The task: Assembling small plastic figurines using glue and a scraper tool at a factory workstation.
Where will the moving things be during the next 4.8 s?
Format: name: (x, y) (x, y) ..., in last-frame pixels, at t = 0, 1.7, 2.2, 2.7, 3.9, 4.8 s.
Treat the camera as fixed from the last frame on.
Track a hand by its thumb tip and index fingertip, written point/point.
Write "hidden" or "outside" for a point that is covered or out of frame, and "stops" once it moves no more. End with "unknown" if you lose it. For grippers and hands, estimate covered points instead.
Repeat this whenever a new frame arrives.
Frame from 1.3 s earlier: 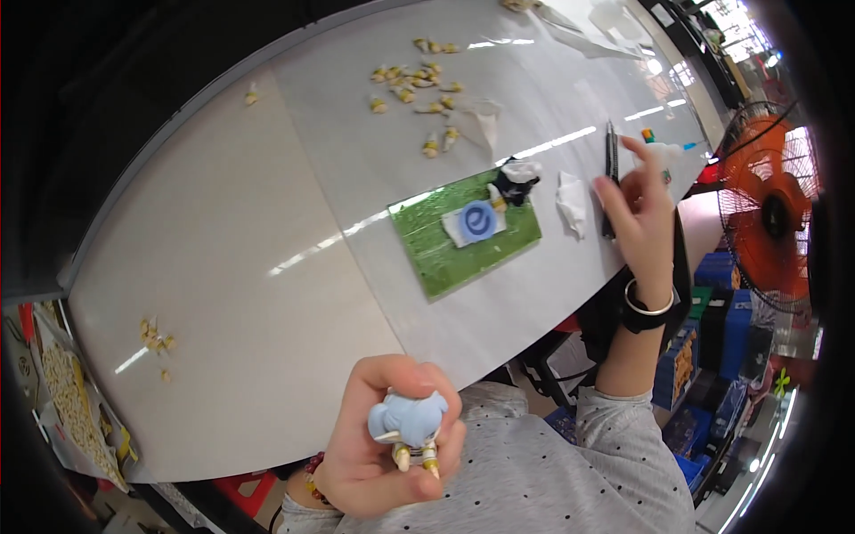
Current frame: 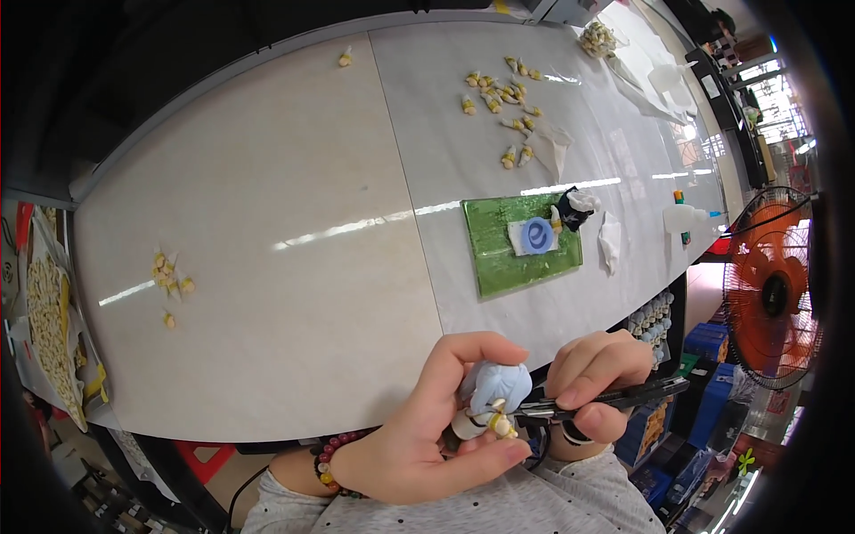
blue-haired plastic figurine: (492, 398) (502, 421) (501, 421) (502, 419) (486, 421) (475, 425)
black utility knife: (608, 399) (633, 408) (633, 408) hidden (659, 425) (572, 464)
left hand: (513, 458)/(511, 353) (521, 477)/(535, 388) (520, 475)/(535, 388) (519, 474)/(534, 387) (496, 480)/(510, 371) (470, 491)/(487, 368)
right hand: (574, 418)/(566, 398) (565, 438)/(577, 430) (566, 437)/(575, 428) unknown

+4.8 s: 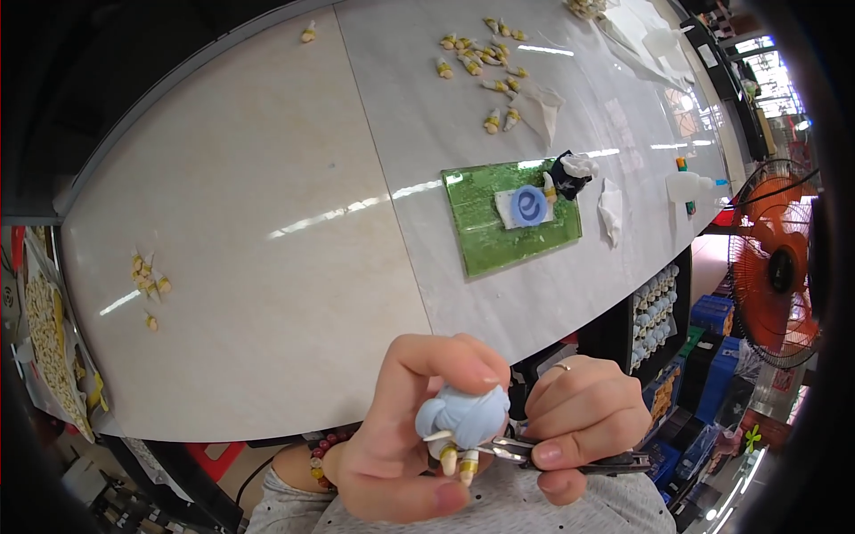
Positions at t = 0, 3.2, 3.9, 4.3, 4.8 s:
black utility knife: (574, 459) (638, 250) stops
black tray filled with figurines: hidden (619, 299) (630, 286) (626, 283) (621, 281)
left hand: (459, 495)/(474, 360) outside (490, 432)/(563, 210) (461, 468)/(475, 441) (558, 303)/(556, 277)
right hand: (532, 484)/(544, 454) (669, 337)/(667, 335) (644, 373)/(635, 360) (636, 372)/(627, 361) (631, 366)/(623, 365)

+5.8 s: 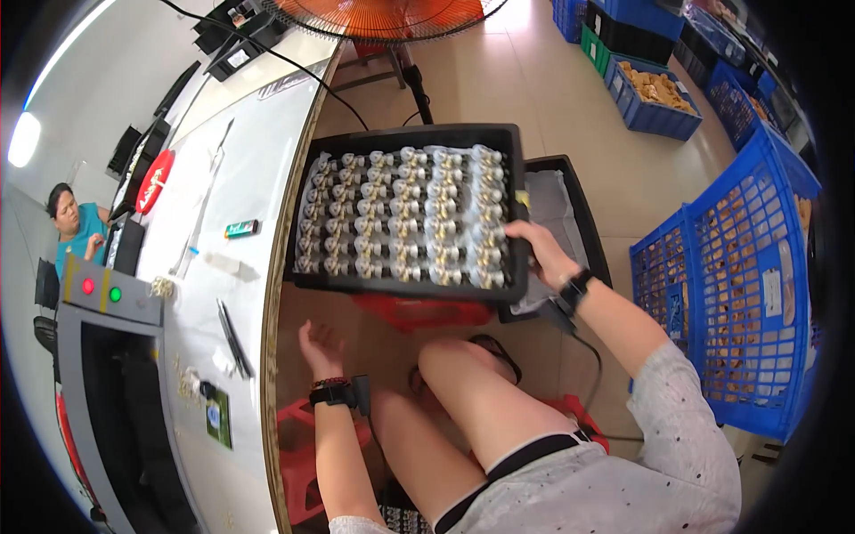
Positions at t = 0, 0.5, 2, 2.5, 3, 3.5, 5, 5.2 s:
black tray filled with figurines: (405, 216) (422, 248) outside hidden hidden (692, 533) hidden hidden
left hand: (304, 320)/(313, 319) (287, 264)/(308, 272) (678, 224)/(685, 266) unknown
right hand: (511, 231)/(507, 230) (542, 220)/(530, 235) unknown

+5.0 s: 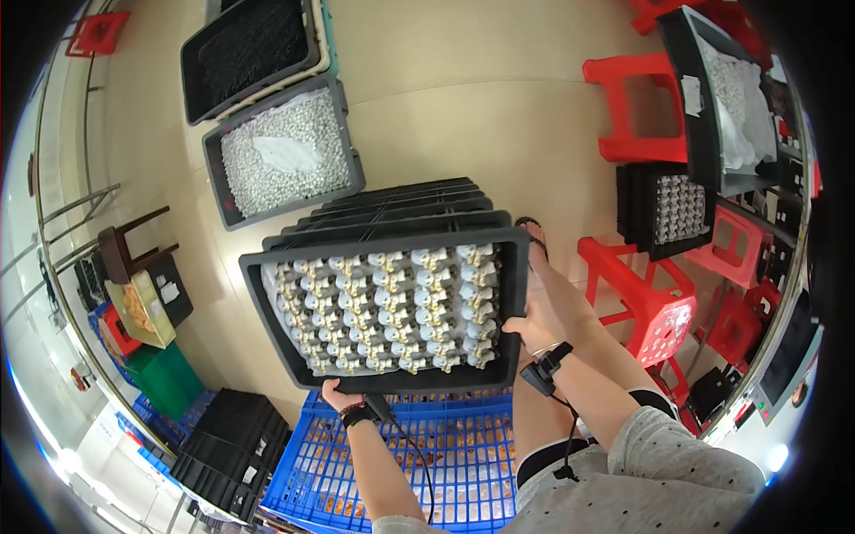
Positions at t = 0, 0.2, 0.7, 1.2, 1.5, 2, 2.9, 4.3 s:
empty black paper-lined tray: (581, 403) (581, 403) (581, 403) (581, 403) (581, 403) (581, 403) (577, 393) (634, 387)
left hand: (332, 380)/(333, 383) (333, 382)/(333, 378) (408, 389)/(421, 389) (534, 355)/(522, 374) (552, 270)/(536, 277) (602, 198)/(599, 194) (595, 317)/(581, 297) (636, 363)/(630, 359)
right hand: (506, 325)/(503, 287) (497, 318)/(498, 280) (552, 321)/(550, 294) (684, 331)/(674, 341) (661, 380)/(647, 385) (553, 434)/(553, 423) (572, 373)/(564, 353) (608, 414)/(593, 408)

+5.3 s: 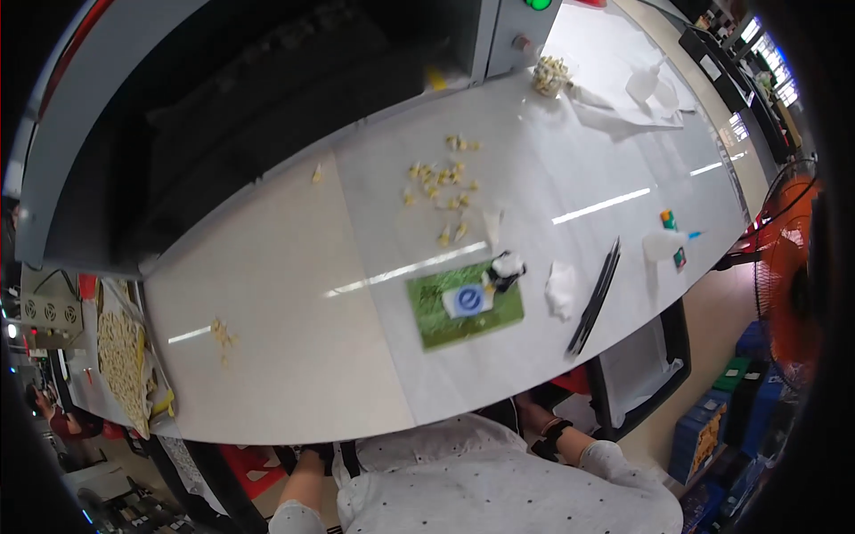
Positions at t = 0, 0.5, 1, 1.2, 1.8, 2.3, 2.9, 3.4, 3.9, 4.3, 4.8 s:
left hand: (345, 433)/(350, 427) (368, 375)/(370, 369) (375, 391)/(383, 387) (376, 464)/(383, 440) (204, 96)/(209, 78) (252, 70)/(252, 49) (260, 61)/(254, 38) (289, 31)/(283, 7) (304, 16)/outside (325, 0)/outside (324, 44)/(310, 13)
right hand: (512, 402)/(502, 404) (532, 422)/(524, 422) (528, 358)/(526, 356) (562, 370)/(561, 365) (579, 368)/(601, 374) (577, 368)/(599, 379) (577, 364)/(598, 379) (574, 365)/(596, 381) (575, 365)/(596, 381) (574, 367)/(595, 383) (581, 359)/(598, 377)

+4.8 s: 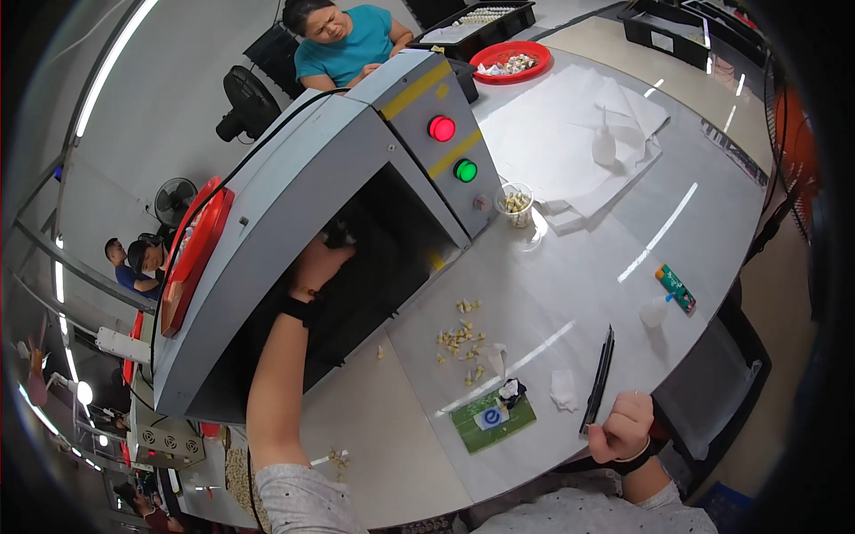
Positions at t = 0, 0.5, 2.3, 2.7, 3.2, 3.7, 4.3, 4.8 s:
bunch of blue-haired figurines: (339, 238) (364, 309) (390, 482) stops
black paper-lined tray with green tape: (358, 294) (358, 294) (319, 326) (308, 444) (534, 474) hidden (690, 464) (691, 472)
left hand: (353, 247)/(335, 223) (372, 323)/(368, 291) (246, 402)/(265, 398) (242, 504)/(252, 492) outside unknown
right hand: (597, 423)/(619, 434) (598, 425)/(617, 435) (405, 238)/(414, 225) (493, 343)/(474, 323) unknown

